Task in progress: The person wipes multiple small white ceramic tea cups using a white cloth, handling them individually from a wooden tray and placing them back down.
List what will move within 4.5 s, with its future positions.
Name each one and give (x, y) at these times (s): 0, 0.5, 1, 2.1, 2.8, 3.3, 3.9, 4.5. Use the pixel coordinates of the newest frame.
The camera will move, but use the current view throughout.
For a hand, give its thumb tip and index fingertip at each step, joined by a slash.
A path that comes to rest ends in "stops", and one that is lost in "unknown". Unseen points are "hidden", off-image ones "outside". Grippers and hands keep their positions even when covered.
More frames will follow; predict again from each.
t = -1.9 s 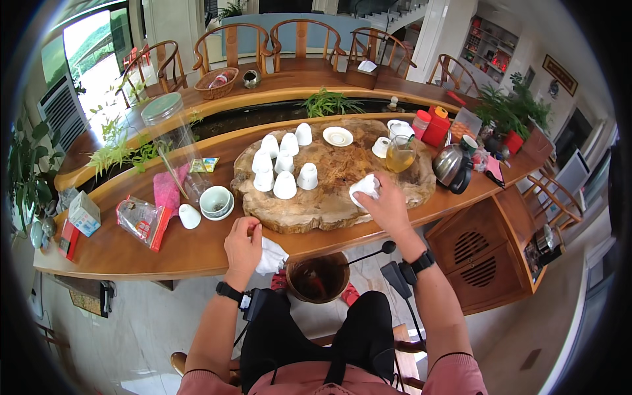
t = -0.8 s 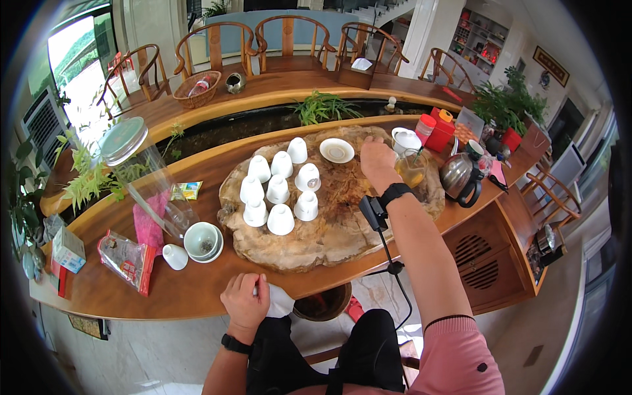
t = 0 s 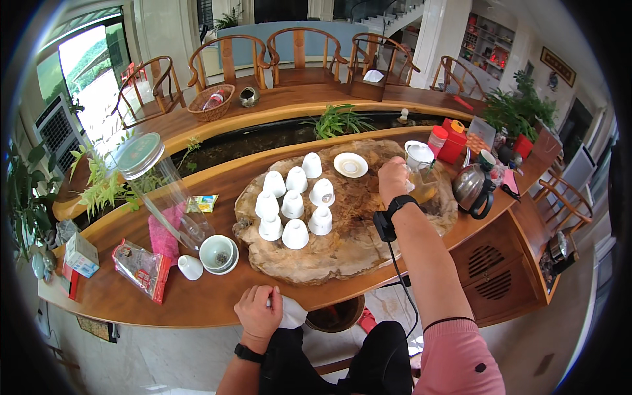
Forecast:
white ceramic saucer: (351, 165) (351, 165) (349, 177) (353, 202) stops
crumpled white tissue: (409, 186) (402, 183) (347, 190) (339, 171) (336, 161) (349, 184) (326, 166) (356, 179)
right hand: (392, 181)/(394, 167) (368, 178)/(367, 173) (358, 191)/(357, 190) (357, 179)/(348, 170) (346, 164)/(344, 163) (365, 187)/(360, 183) (337, 163)/(332, 162) (363, 172)/(361, 172)

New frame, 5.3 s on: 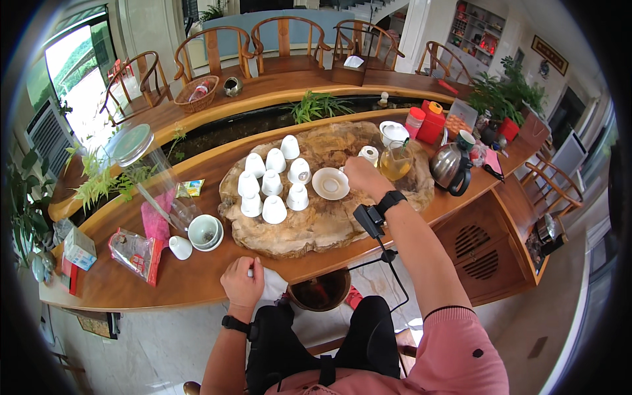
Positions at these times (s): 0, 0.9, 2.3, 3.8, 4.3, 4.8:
white ceramic saucer: (331, 184) (332, 184) (327, 301) (335, 311) (335, 314) (342, 328)
white cloth towel: hidden (274, 285) (328, 340) (330, 350) (337, 348) (319, 360)
crumpled white tissue: (343, 170) (339, 175) (332, 288) (332, 282) (356, 281) (335, 293)
right hand: (352, 176)/(351, 175) (343, 176)/(346, 171) (341, 284)/(341, 274) (348, 292)/(350, 284) (355, 296)/(353, 291) (351, 303)/(351, 295)

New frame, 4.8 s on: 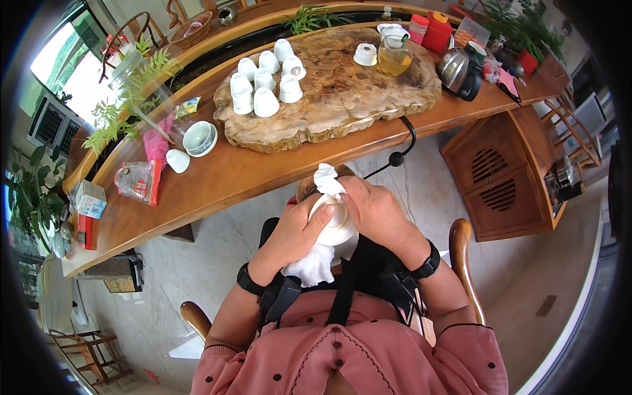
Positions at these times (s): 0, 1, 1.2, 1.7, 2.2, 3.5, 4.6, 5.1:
white ceramic saucer: (333, 219) (331, 222) (334, 219) (326, 209) (324, 222) (314, 237) (310, 210) (321, 224)
white cloth towel: (312, 265) (330, 262) (331, 261) (326, 255) (319, 267) (311, 285) (322, 262) (319, 275)
crumpled white tissue: (328, 182) (329, 180) (349, 179) (362, 195) (331, 187) (311, 202) (353, 190) (339, 184)
left hand: (332, 205)/(329, 205) (326, 206)/(322, 210) (326, 209)/(321, 213) (311, 202)/(309, 206) (316, 214)/(308, 214) (310, 219)/(304, 209) (305, 214)/(304, 208) (309, 208)/(316, 202)
right hand: (346, 194)/(345, 183) (337, 201)/(338, 183) (348, 200)/(351, 191) (359, 205)/(362, 210) (343, 210)/(340, 185) (328, 214)/(317, 177) (344, 198)/(337, 190) (342, 196)/(339, 182)

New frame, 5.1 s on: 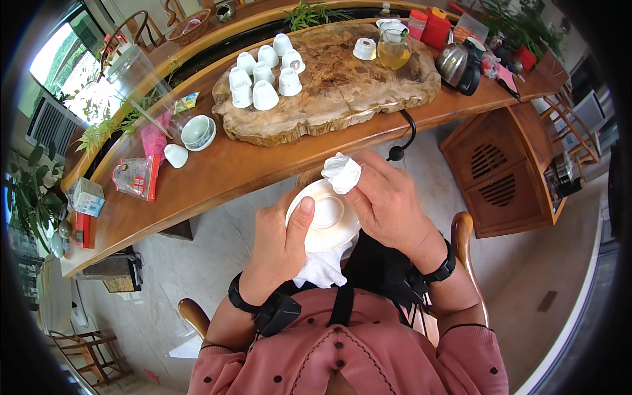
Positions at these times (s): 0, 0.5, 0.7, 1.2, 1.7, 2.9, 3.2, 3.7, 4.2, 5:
white ceramic saucer: (324, 214) (317, 193) (311, 194) (292, 182) (310, 191) (320, 204) (325, 210) stops
white cloth towel: (322, 268) (327, 247) (326, 242) (315, 243) (327, 258) (321, 265) (327, 266) (325, 260) (330, 260) (331, 256)
crumpled white tissue: (342, 173) (361, 186) (351, 192) (346, 200) (343, 184) (332, 184) (322, 173) (358, 177) (357, 174) (352, 178)
left hand: (311, 197)/(319, 193) (294, 184)/(306, 181) (290, 188)/(301, 183) (269, 177)/(290, 170) (286, 183)/(311, 178) (302, 193)/(310, 191) (313, 198)/(314, 196) (313, 208)/(307, 210) (312, 220)/(306, 214) (320, 216)/(311, 209)
right hand: (345, 185)/(341, 171) (354, 193)/(347, 183) (343, 198)/(336, 192) (351, 212)/(350, 205) (354, 193)/(353, 183) (352, 192)/(348, 181) (345, 184)/(338, 171) (366, 184)/(364, 178) (363, 187)/(360, 175) (356, 191)/(353, 177)

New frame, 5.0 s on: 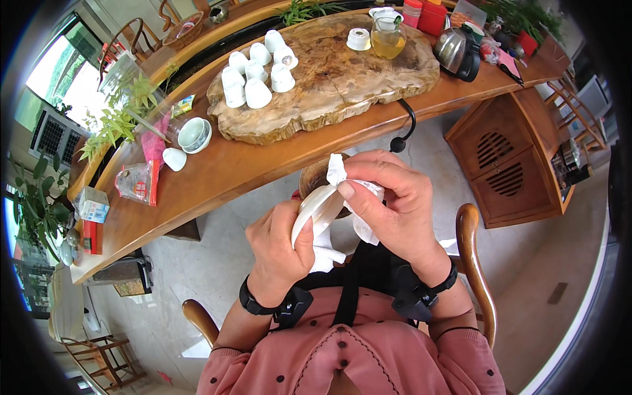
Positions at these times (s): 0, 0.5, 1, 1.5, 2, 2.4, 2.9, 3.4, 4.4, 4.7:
white cloth towel: (325, 255) (324, 255) (325, 253) (324, 255) (322, 254) (323, 254) (322, 250) (322, 256) (320, 243) (320, 243)
crumpled white tissue: (341, 174) (343, 175) (347, 173) (349, 176) (349, 175) (350, 175) (340, 179) (337, 181) (352, 200) (347, 198)
right hand: (346, 187)/(341, 172) (343, 192)/(338, 177) (344, 194)/(344, 181) (344, 196)/(344, 182) (345, 196)/(345, 182) (345, 195)/(345, 182) (345, 200)/(346, 182) (347, 199)/(343, 184) (346, 212)/(346, 199) (343, 210)/(339, 196)

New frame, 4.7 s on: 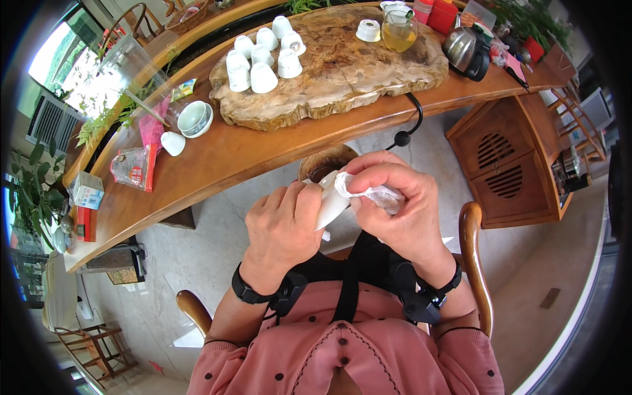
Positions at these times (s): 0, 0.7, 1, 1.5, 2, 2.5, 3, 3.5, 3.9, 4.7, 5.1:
white ceramic saucer: (330, 200) (322, 201) (308, 191) (323, 203) (328, 206) (315, 184) (319, 195) (328, 204) (313, 200) (317, 206) (317, 207)
white cloth towel: (325, 235) (318, 264) (311, 261) (321, 264) (323, 265) (317, 265) (313, 274) (321, 277) (325, 254) (327, 248) (329, 248)
crumpled white tissue: (357, 189) (349, 168) (367, 178) (378, 184) (385, 180) (346, 130) (357, 160) (352, 150) (381, 214) (380, 218) (380, 219)
left hand: (318, 206)/(314, 190) (297, 183)/(309, 185) (280, 174)/(307, 175) (307, 191)/(311, 193) (308, 192)/(316, 189) (295, 172)/(322, 174) (303, 183)/(333, 196) (303, 183)/(326, 183) (288, 197)/(301, 193) (297, 208)/(297, 201) (299, 211)/(297, 201)
right hand: (353, 201)/(349, 186) (352, 188)/(352, 178) (375, 170)/(369, 163) (355, 173)/(342, 164) (357, 175)/(347, 168) (357, 203)/(344, 147) (368, 186)/(363, 169) (366, 166)/(359, 154) (362, 181)/(349, 174) (361, 183)/(347, 174) (359, 186)/(346, 176)

